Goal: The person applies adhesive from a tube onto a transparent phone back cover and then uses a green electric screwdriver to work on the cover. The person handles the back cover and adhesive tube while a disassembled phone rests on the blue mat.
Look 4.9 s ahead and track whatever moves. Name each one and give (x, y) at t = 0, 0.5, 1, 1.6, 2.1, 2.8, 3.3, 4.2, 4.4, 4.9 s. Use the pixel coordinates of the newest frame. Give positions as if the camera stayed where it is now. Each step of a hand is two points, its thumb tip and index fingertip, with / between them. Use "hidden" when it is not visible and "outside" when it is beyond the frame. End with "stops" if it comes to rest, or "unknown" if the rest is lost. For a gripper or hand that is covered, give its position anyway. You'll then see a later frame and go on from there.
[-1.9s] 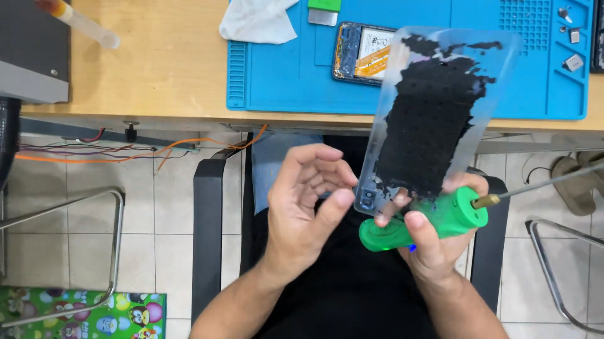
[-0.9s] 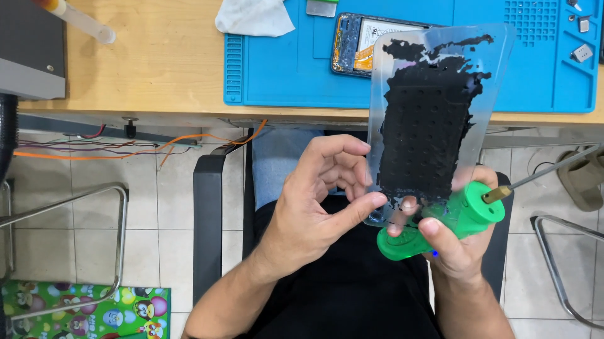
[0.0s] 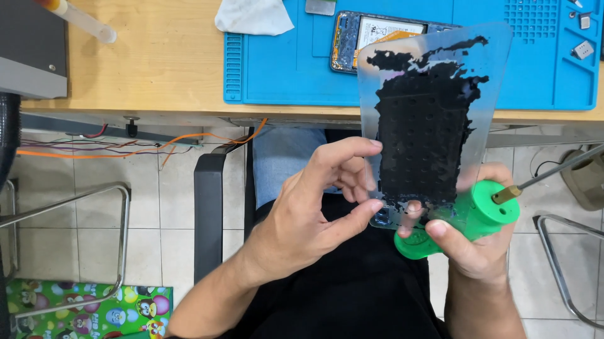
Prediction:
transparent phone back cover with black patch: (425, 134) (423, 139) (428, 148) (434, 157) (430, 142) (422, 143) (404, 148) (232, 149) (205, 155) (211, 156)
green electric screwdriver: (467, 217) (469, 215) (463, 221) (465, 232) (453, 225) (444, 227) (431, 228) (399, 219) (374, 225) (367, 224)
left hand: (381, 204)/(373, 148) (380, 203)/(351, 117) (373, 208)/(345, 135) (370, 213)/(349, 148) (359, 218)/(336, 145) (338, 184)/(331, 153) (349, 180)/(337, 141) (220, 184)/(279, 123) (188, 196)/(245, 117) (194, 197)/(251, 114)
right hand: (430, 223)/(460, 188) (426, 225)/(458, 190) (416, 231)/(463, 190) (413, 241)/(464, 197) (437, 227)/(450, 187) (424, 227)/(442, 184) (407, 230)/(426, 193) (381, 233)/(395, 198) (355, 244)/(359, 201) (347, 240)/(352, 200)

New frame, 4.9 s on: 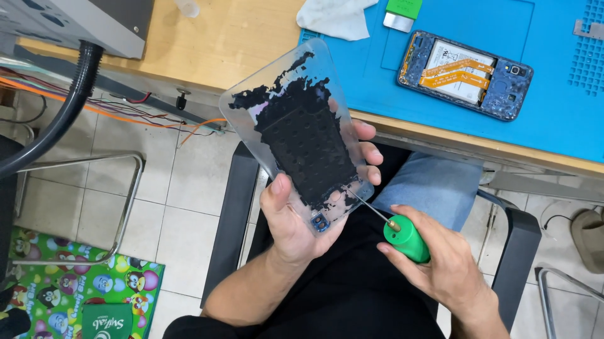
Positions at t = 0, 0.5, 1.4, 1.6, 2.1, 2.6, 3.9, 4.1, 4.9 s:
transparent phone back cover with black patch: (298, 139) (302, 137) (307, 136) (305, 137) (309, 137) (311, 138) (292, 141) (291, 139) (285, 144)
left hand: (283, 173)/(337, 108) (284, 174)/(337, 107) (288, 166)/(341, 105) (286, 166)/(339, 106) (291, 168)/(347, 115) (293, 168)/(347, 111) (270, 169)/(319, 105) (269, 169)/(320, 107) (265, 176)/(319, 115)
right hand: (381, 249)/(394, 211) (381, 248)/(395, 210) (380, 242)/(394, 209) (383, 241)/(399, 208) (389, 238)/(402, 205) (385, 242)/(398, 207) (389, 239)/(403, 205) (388, 238)/(403, 204) (386, 235)/(401, 202)

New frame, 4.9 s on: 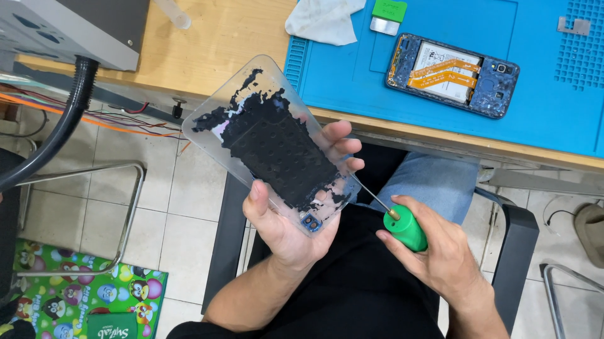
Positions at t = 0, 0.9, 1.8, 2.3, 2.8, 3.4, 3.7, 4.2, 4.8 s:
transparent phone back cover with black patch: (274, 149) (267, 153) (324, 188) (328, 173) (304, 154) (244, 148) (241, 154) (243, 150) (247, 153)
green electric screwdriver: (404, 227) (402, 231) (431, 207) (431, 209) (421, 205) (410, 232) (406, 261) (411, 259) (397, 239)
left hand: (255, 181)/(307, 119) (250, 184)/(299, 123) (328, 226)/(396, 188) (325, 202)/(368, 154) (302, 186)/(327, 129) (219, 175)/(269, 112) (218, 181)/(271, 115) (225, 176)/(276, 116) (236, 190)/(285, 120)
right hand: (382, 235)/(395, 202) (379, 241)/(392, 206) (395, 207)/(427, 184) (397, 207)/(433, 191) (426, 189)/(429, 170) (390, 259)/(443, 178) (389, 304)/(433, 215) (401, 321)/(449, 206) (380, 254)/(385, 216)

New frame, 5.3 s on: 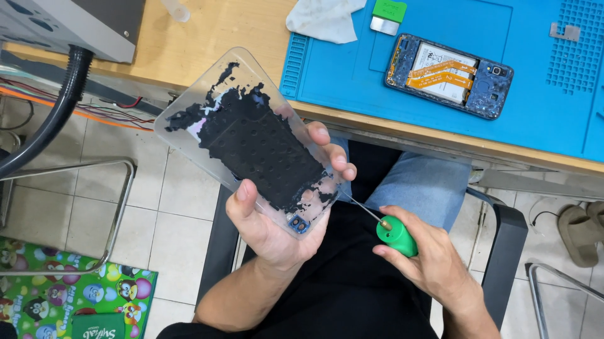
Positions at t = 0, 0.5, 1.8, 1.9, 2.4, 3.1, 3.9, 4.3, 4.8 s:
transparent phone back cover with black patch: (255, 146) (265, 147) (257, 145) (256, 146) (263, 146) (269, 147) (275, 147) stops
left hand: (245, 183)/(291, 115) (258, 181)/(302, 115) (251, 179)/(289, 117) (250, 178)/(289, 118) (258, 176)/(293, 116) (268, 177)/(303, 119) (279, 178)/(310, 119) stops
right hand: (377, 251)/(383, 210) (375, 246)/(383, 205) (371, 247)/(378, 208) stops

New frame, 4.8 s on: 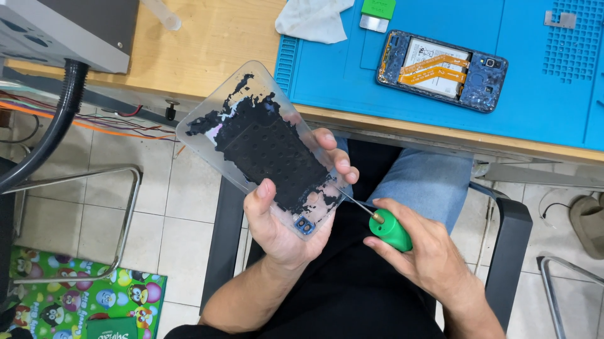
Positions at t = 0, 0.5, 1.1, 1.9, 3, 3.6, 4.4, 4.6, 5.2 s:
transparent phone back cover with black patch: (264, 152) (262, 153) (263, 153) (234, 113) (242, 117) (280, 134) (361, 205) (395, 171) (302, 213)
green electric screwdriver: (390, 230) (388, 230) (389, 229) (447, 201) (428, 217) (424, 222) (426, 190) (441, 190) (374, 219)
left hand: (268, 183)/(297, 122) (266, 183)/(295, 124) (269, 181)/(295, 123) (243, 126)/(262, 93) (238, 110)/(187, 71) (264, 128)/(269, 144) (340, 189)/(342, 194) (295, 146)/(275, 91) (370, 211)/(354, 121)
right hand: (368, 244)/(376, 204) (366, 244)/(374, 205) (366, 244)/(376, 204) (521, 204)/(467, 142) (403, 237)/(480, 166) (399, 242)/(476, 168) (406, 179)/(421, 161) (450, 163)/(468, 153) (368, 198)/(385, 180)

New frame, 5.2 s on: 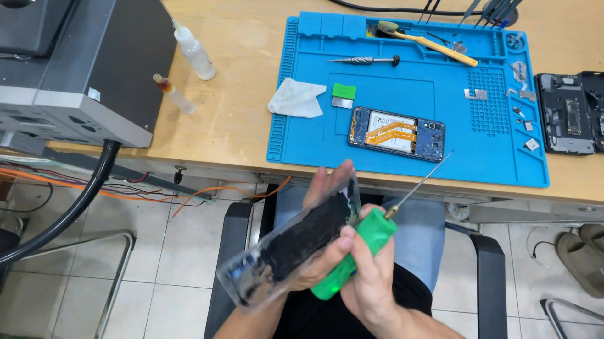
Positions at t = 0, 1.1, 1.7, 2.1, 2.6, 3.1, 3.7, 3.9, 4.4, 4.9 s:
transparent phone back cover with black patch: (294, 240) (233, 194) (239, 196) (239, 195) (239, 195) (235, 194) (229, 191) (223, 192) stops
green electric screwdriver: (357, 250) (367, 275) (363, 278) (361, 277) (359, 278) (356, 284) stops
left hand: (346, 235)/(328, 169) (226, 227)/(278, 160) (233, 226)/(283, 162) (232, 224)/(283, 161) (233, 223)/(283, 162) (231, 222)/(278, 163) (218, 219)/(265, 159) (212, 218)/(259, 158) (214, 219)/(260, 159) (217, 218)/(261, 158)
right hand: (349, 232)/(362, 217) (351, 293)/(353, 251) (345, 295)/(346, 254) (344, 294)/(346, 253) (343, 296)/(344, 254) (339, 302)/(339, 260) (338, 305)/(337, 264) stops

